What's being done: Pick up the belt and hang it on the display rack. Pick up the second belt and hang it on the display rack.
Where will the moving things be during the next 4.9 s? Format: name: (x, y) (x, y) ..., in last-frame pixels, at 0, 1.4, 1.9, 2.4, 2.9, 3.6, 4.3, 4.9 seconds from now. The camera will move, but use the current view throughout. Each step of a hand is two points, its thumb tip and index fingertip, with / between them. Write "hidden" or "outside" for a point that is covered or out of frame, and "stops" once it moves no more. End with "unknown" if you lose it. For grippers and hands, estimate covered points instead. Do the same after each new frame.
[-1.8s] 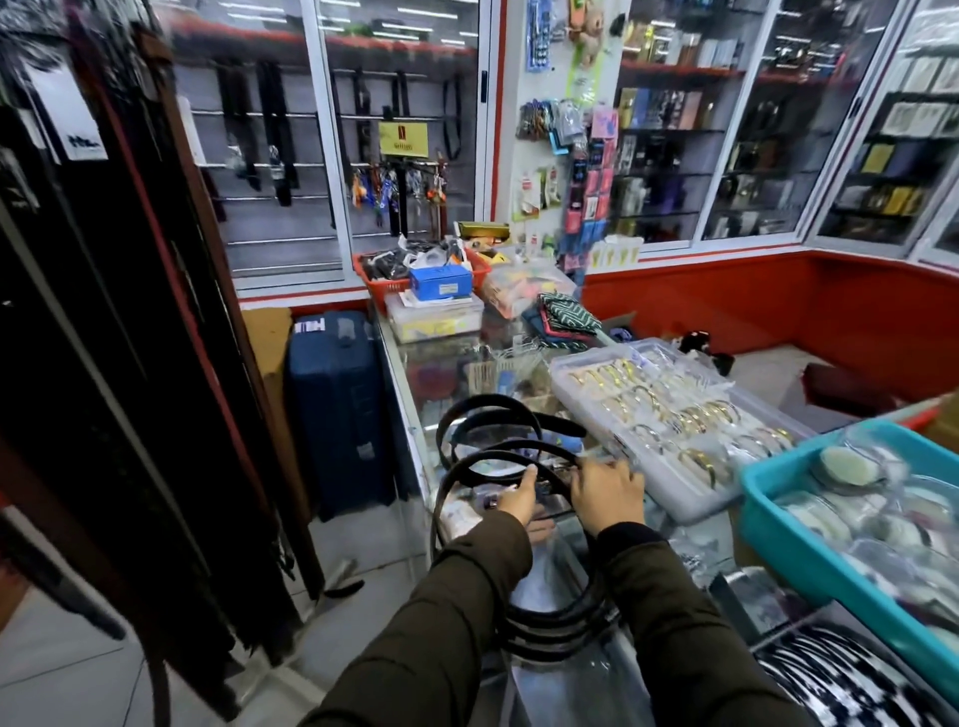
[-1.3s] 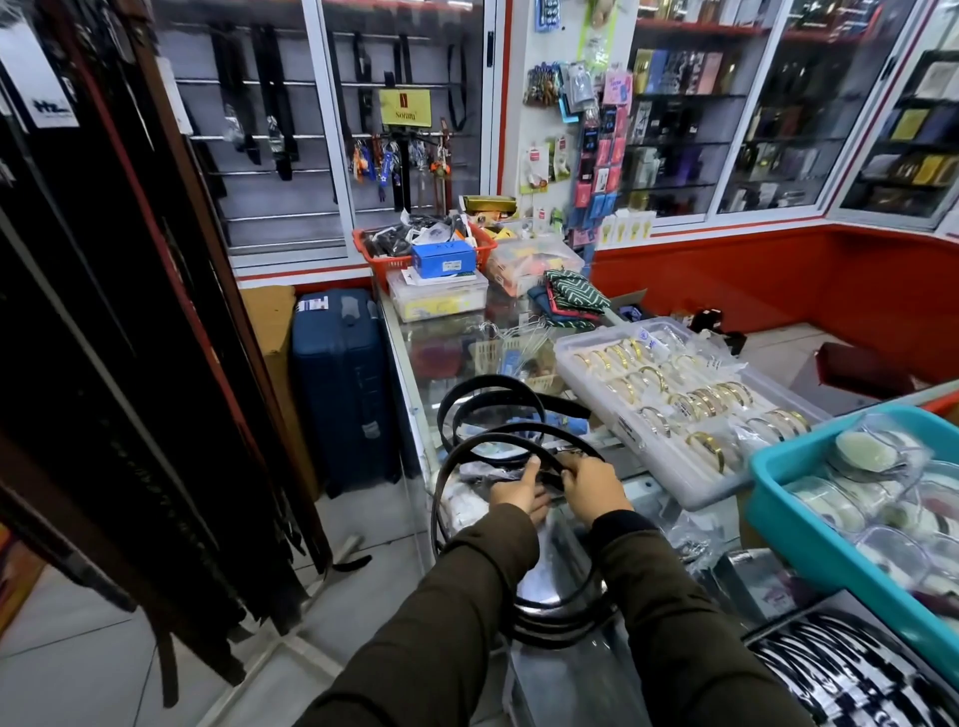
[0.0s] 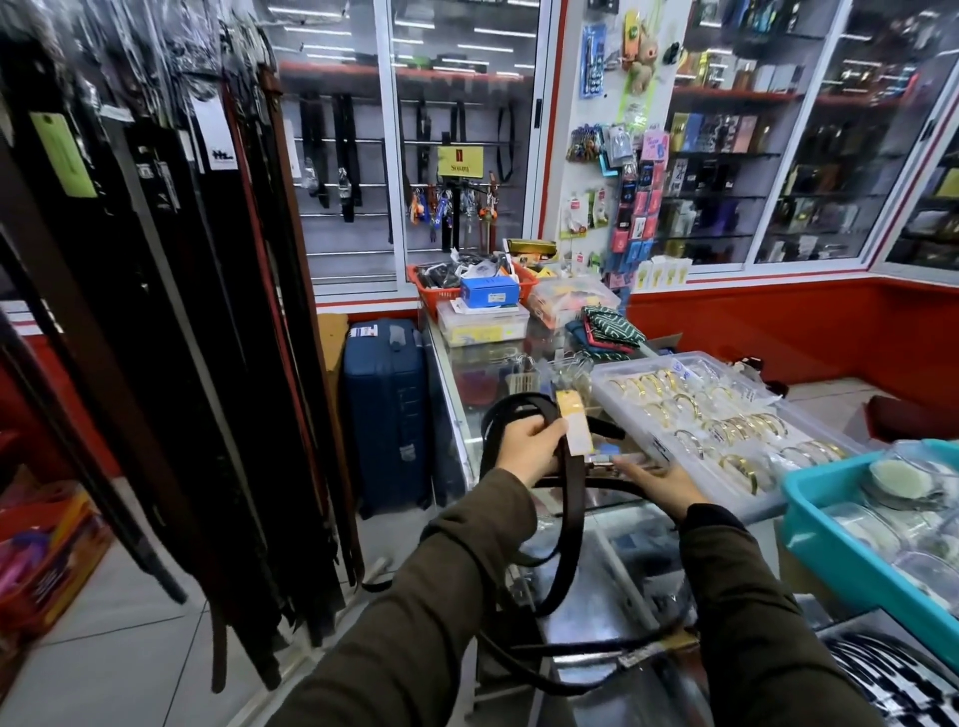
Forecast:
dark belt with yellow-white tag: (569, 532) (232, 425) (70, 386) outside outside outside stops
black belt with barcode tag: (584, 667) (584, 667) (584, 667) (584, 667) (584, 667) (584, 667) (584, 667) (540, 495)
left hand: (563, 425)/(563, 434) (241, 282)/(248, 256) (34, 157)/(54, 158) outside outside (88, 265)/(44, 210) (499, 494)/(498, 458) (652, 640)/(651, 635)
right hand: (605, 458)/(625, 466) (277, 268)/(275, 251) (102, 159)/(93, 158) outside outside (152, 262)/(158, 214) (555, 506)/(592, 469) (686, 596)/(678, 589)

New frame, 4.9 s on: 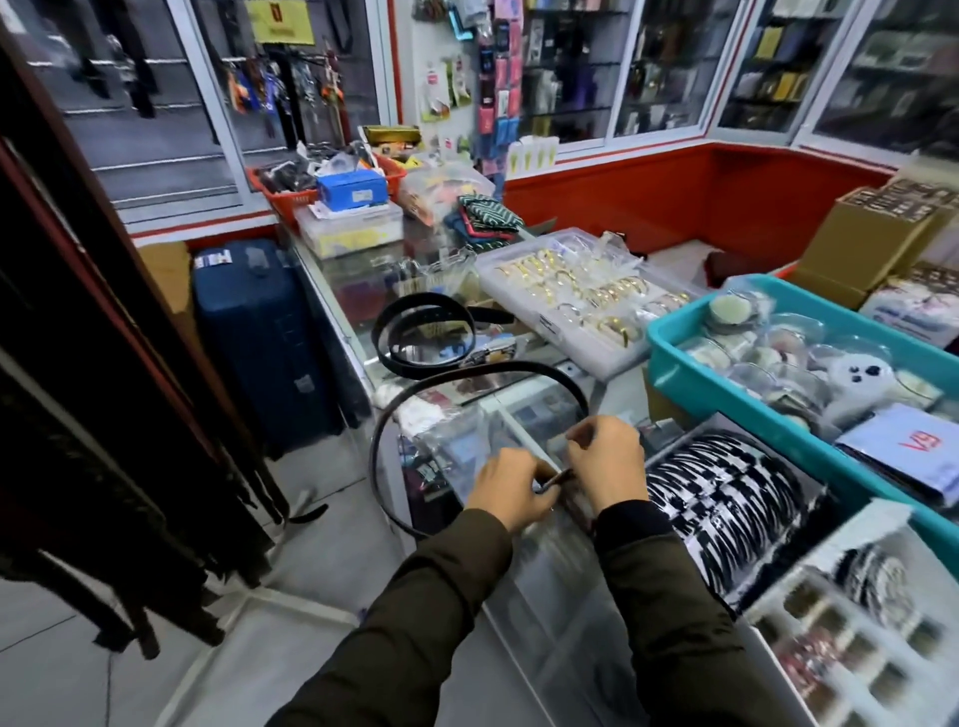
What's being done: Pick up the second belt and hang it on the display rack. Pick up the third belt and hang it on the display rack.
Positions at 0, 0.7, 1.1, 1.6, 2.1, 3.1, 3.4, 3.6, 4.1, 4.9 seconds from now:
black belt with barcode tag: (442, 390) (408, 402) (338, 444) (192, 522) outside outside outside outside stops
left hand: (556, 484)/(555, 481) (508, 465)/(507, 451) (376, 421)/(372, 402) outside/(7, 313) outside unknown
right hand: (579, 442)/(573, 439) (511, 443)/(545, 432) (361, 384)/(398, 374) (86, 309)/(87, 293) outside outside outside outside (223, 312)/(232, 277) (478, 372)/(474, 363)

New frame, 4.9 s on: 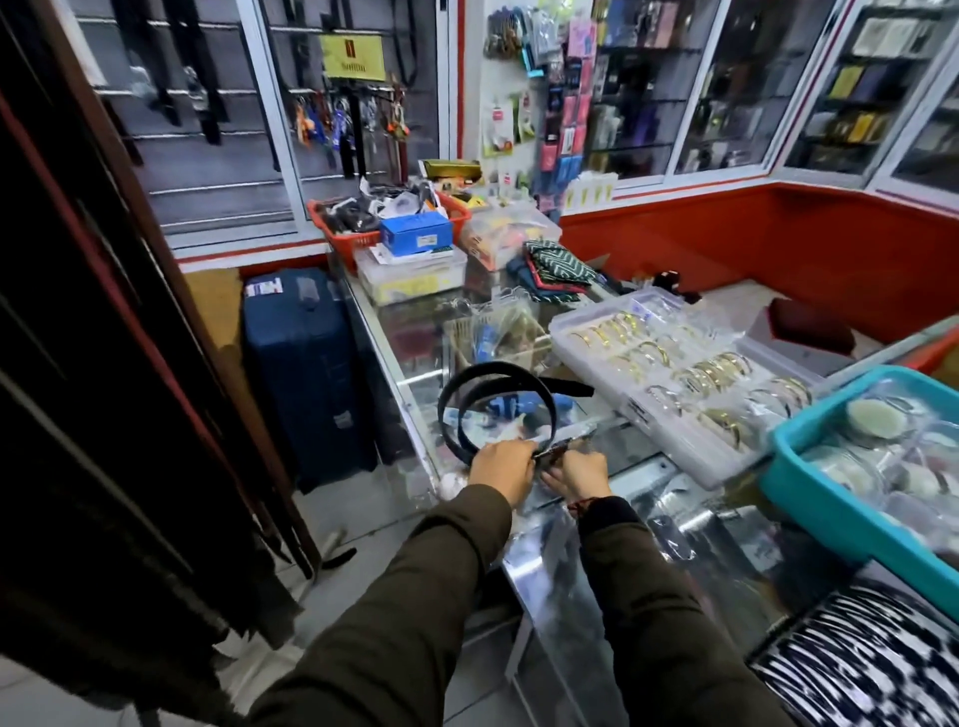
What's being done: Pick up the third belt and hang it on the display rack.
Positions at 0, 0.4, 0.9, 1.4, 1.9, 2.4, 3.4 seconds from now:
black belt with wrapped rectangular buckle: (499, 408) (462, 396) (374, 446) (233, 391) (44, 296) (80, 293) outside
left hand: (527, 463)/(534, 454) (490, 412)/(493, 393) (327, 365)/(325, 342) (67, 161)/(58, 150) outside outside outside
right hand: (561, 467)/(556, 456) (517, 418)/(521, 402) (354, 352)/(362, 332) (114, 149)/(118, 118) outside outside outside

